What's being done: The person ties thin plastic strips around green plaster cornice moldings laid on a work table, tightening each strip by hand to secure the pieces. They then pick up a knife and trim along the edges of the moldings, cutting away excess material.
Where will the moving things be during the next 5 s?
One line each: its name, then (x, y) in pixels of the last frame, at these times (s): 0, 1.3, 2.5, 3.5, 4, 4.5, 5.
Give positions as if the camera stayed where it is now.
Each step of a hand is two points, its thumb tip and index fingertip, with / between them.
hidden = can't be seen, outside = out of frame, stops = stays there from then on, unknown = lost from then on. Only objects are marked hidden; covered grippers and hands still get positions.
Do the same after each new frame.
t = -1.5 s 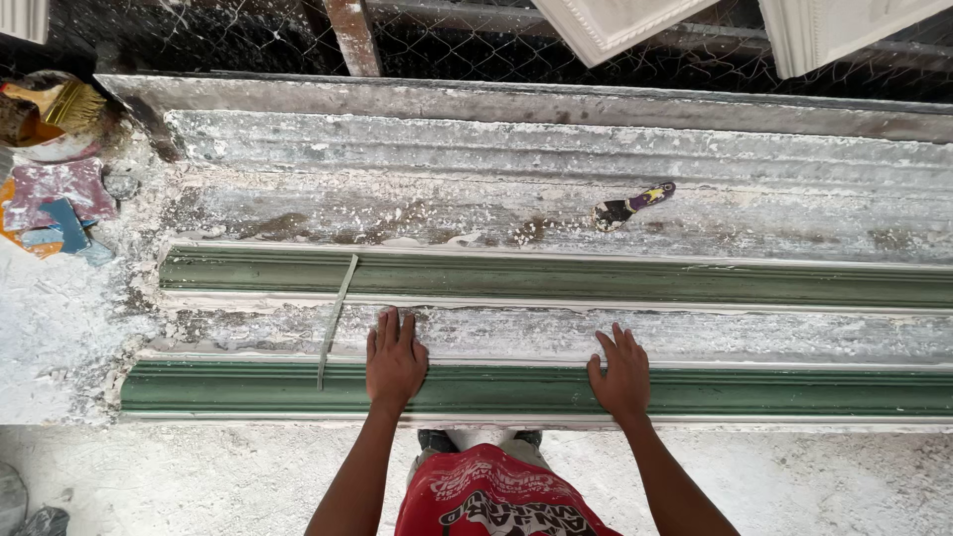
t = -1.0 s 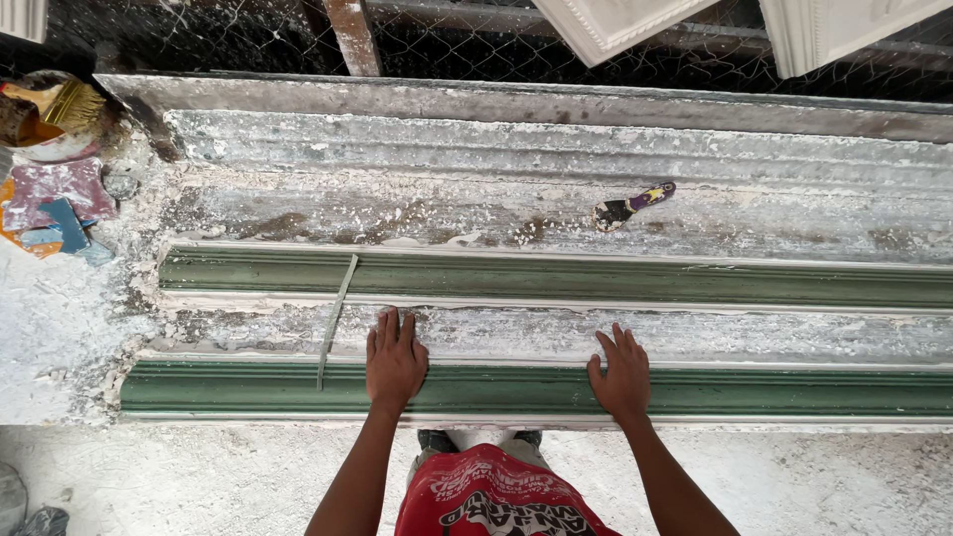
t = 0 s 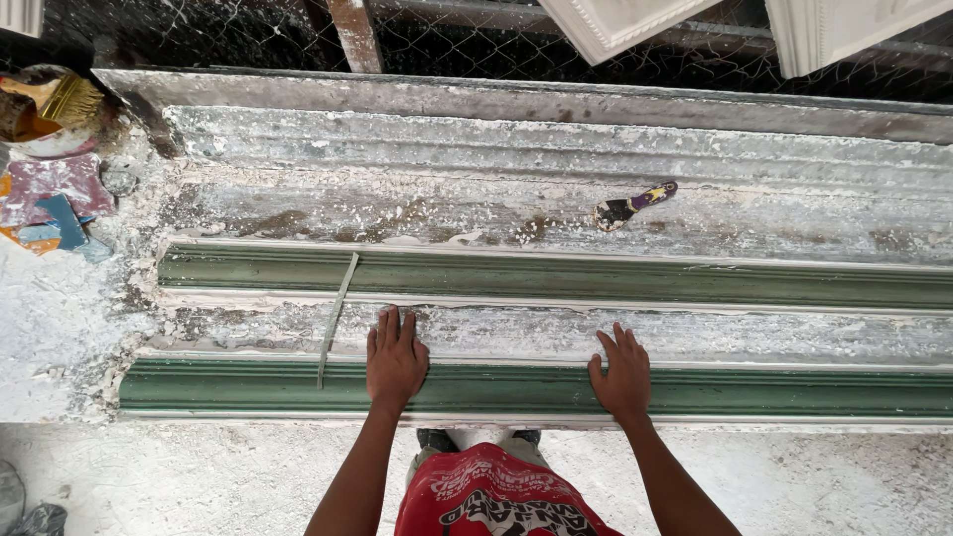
thin pale green plastic strip: (335, 316) (335, 316) (509, 330) (477, 377) (448, 353) (446, 362) (438, 376)
left hand: (416, 340)/(409, 313) (423, 335)/(415, 305) (493, 360)/(490, 358) (458, 347)/(473, 347) (443, 360)/(449, 357) (444, 357)/(453, 352) (441, 355)/(454, 350)
right hand: (593, 351)/(598, 327) (596, 348)/(602, 322) (509, 331)/(509, 331) (475, 355)/(475, 364) (461, 360)/(461, 358) stops

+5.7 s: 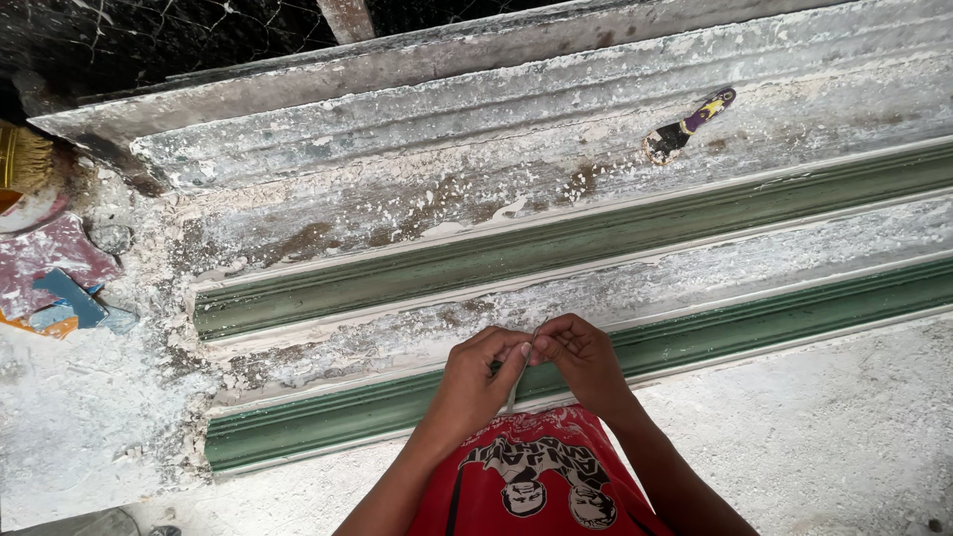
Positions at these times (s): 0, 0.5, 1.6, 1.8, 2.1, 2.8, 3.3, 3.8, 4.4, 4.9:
thin pale green plastic strip: (515, 381) (532, 332) (530, 365) (532, 363) (530, 365) (534, 346) (539, 349) (674, 310) (624, 318) (580, 313)
thin pale green plastic strip: hidden hidden hidden hidden hidden hidden hidden (438, 281) (497, 298) (489, 269)
left hand: (525, 350)/(535, 345) (524, 347)/(525, 339) (527, 345)/(527, 341) (527, 347)/(528, 341) (528, 348)/(528, 344) (528, 352)/(525, 347) (531, 351)/(533, 349) (439, 293)/(443, 296) (475, 251)/(457, 232) (575, 321)/(580, 302)
right hand: (541, 340)/(537, 340) (536, 345)/(530, 338) (539, 348)/(536, 345) (537, 353)/(534, 347) (538, 351)/(532, 348) (536, 351)/(526, 347) (541, 342)/(534, 343) (720, 297)/(707, 295) (646, 308)/(638, 309) (589, 314)/(584, 312)

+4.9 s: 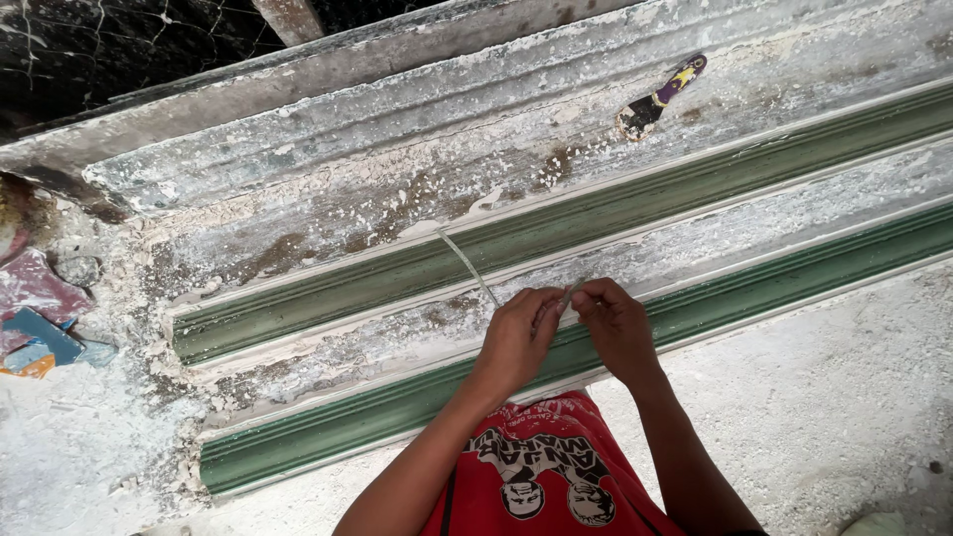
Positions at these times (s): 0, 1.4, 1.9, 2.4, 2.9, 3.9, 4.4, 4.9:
thin pale green plastic strip: (567, 299) (561, 297) (552, 301) (542, 362) (543, 357) (542, 339) stops
left hand: (561, 308)/(566, 289) (548, 322)/(559, 302) (546, 315)/(546, 298) (549, 316)/(551, 293) (545, 321)/(538, 295) (533, 322)/(527, 304) (534, 315)/(532, 302) (537, 314)/(530, 307)
right hand: (576, 299)/(572, 297) (572, 301)/(564, 293) (566, 303)/(554, 297) (560, 308)/(554, 309) (555, 311)/(551, 313) (546, 315)/(548, 315) stops

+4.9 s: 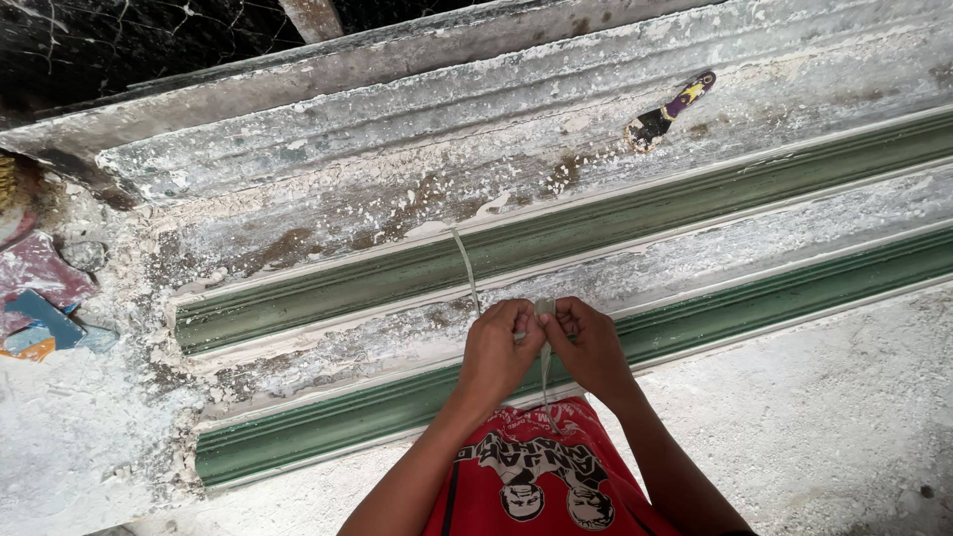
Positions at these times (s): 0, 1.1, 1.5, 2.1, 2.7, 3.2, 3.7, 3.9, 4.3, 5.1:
thin pale green plastic strip: (545, 345) (642, 289) (597, 336) (604, 396) (574, 397) (537, 399) (525, 390) (523, 385) (585, 376) (592, 446)
thin pale green plastic strip: hidden (452, 262) (469, 274) stops
thin pale green plastic strip: hidden hidden hidden hidden hidden hidden hidden hidden (495, 353) (431, 284)
left hand: (539, 319)/(533, 312) (432, 244)/(414, 221) (600, 341)/(606, 327) (608, 379)/(607, 372) (577, 381)/(580, 373) (543, 377)/(544, 364) (531, 371)/(531, 359) (528, 368)/(536, 360) (449, 304)/(452, 309) (417, 228)/(399, 201)
right hand: (544, 319)/(544, 318) (642, 292)/(633, 289) (593, 345)/(590, 341) (619, 382)/(615, 381) (585, 389)/(584, 389) (549, 380)/(547, 379) (536, 370)/(537, 369) (546, 366)/(544, 364) (664, 400)/(653, 398) (654, 395)/(642, 397)

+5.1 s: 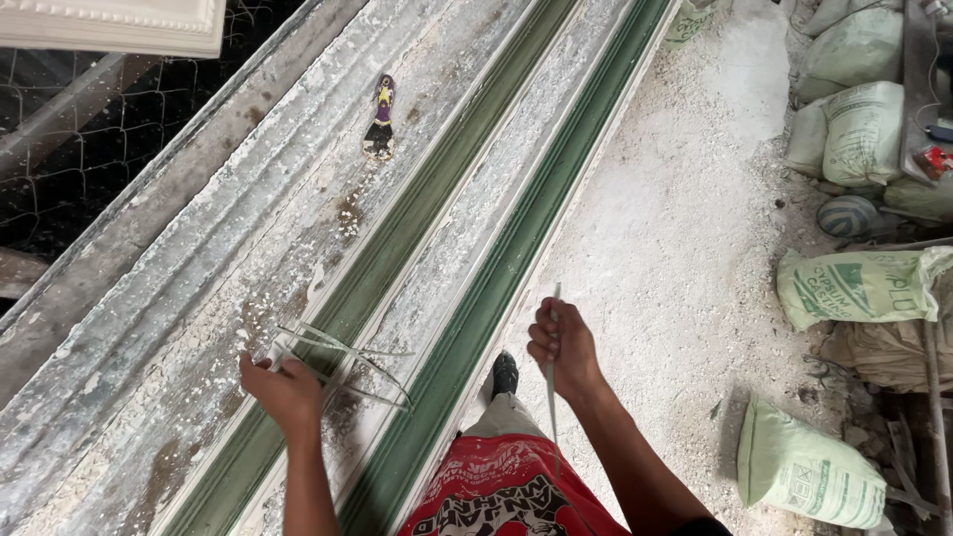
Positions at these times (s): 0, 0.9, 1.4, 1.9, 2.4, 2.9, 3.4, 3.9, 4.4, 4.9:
thin pale green plastic strip: (551, 378) (483, 397) (471, 349) (475, 386) (468, 407) (463, 401) (466, 334) (462, 334) (499, 413) (479, 421)
left hand: (288, 354)/(254, 348) (442, 364)/(468, 373) (468, 363)/(478, 351) (472, 368)/(459, 371) (461, 396)/(460, 365) (438, 409)/(439, 400) (447, 382)/(457, 377) (463, 394)/(456, 384) (495, 441)/(492, 444) (464, 422)/(475, 417)
right hand: (554, 304)/(548, 313) (491, 331)/(481, 350) (478, 344)/(456, 355) (478, 351)/(461, 367) (470, 380)/(462, 389) (495, 363)/(476, 355) (450, 374)/(431, 370) (460, 365)/(446, 366) (489, 439)/(492, 441) (471, 404)/(474, 411)

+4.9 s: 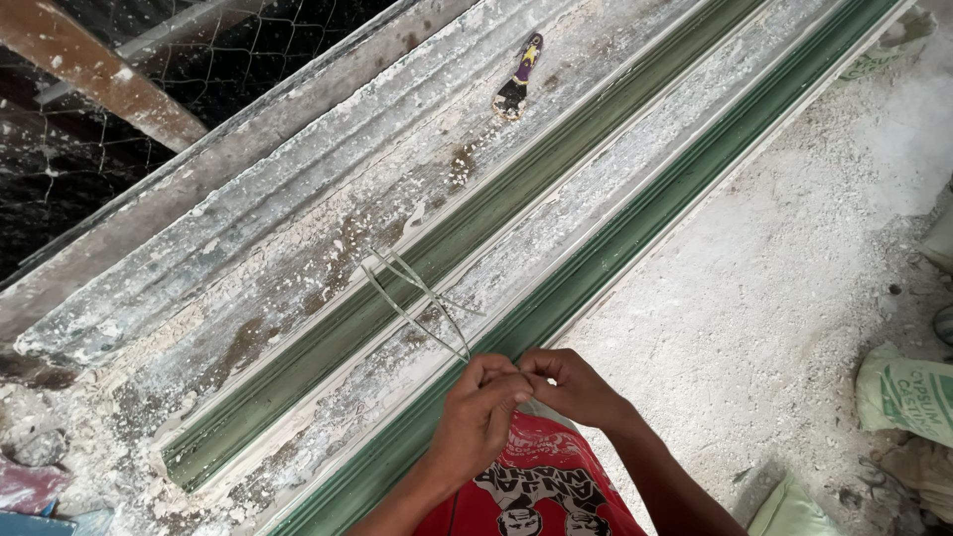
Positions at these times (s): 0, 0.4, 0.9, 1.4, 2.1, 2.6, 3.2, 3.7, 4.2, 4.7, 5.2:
thin pale green plastic strip: (526, 399) (511, 371) (529, 368) (518, 366) (526, 364) (521, 377) (528, 360) (533, 387) (500, 344) (508, 368) (548, 365)
left hand: (514, 394)/(526, 394) (500, 350)/(510, 358) (518, 361)/(527, 360) (510, 369)/(516, 363) (517, 359)/(513, 365) (513, 370)/(516, 364) (512, 364)/(521, 358) (501, 377)/(500, 409) (483, 344)/(495, 343) (493, 345)/(508, 340) (534, 391)/(547, 386)
right hand: (520, 380)/(520, 388) (519, 359)/(521, 357) (530, 369)/(545, 361) (525, 357)/(515, 351) (525, 363)/(527, 355) (527, 365)/(525, 360) (516, 368)/(507, 352) (555, 371)/(555, 386) (545, 342)/(528, 344) (534, 387)/(541, 390) (568, 339)/(571, 349)

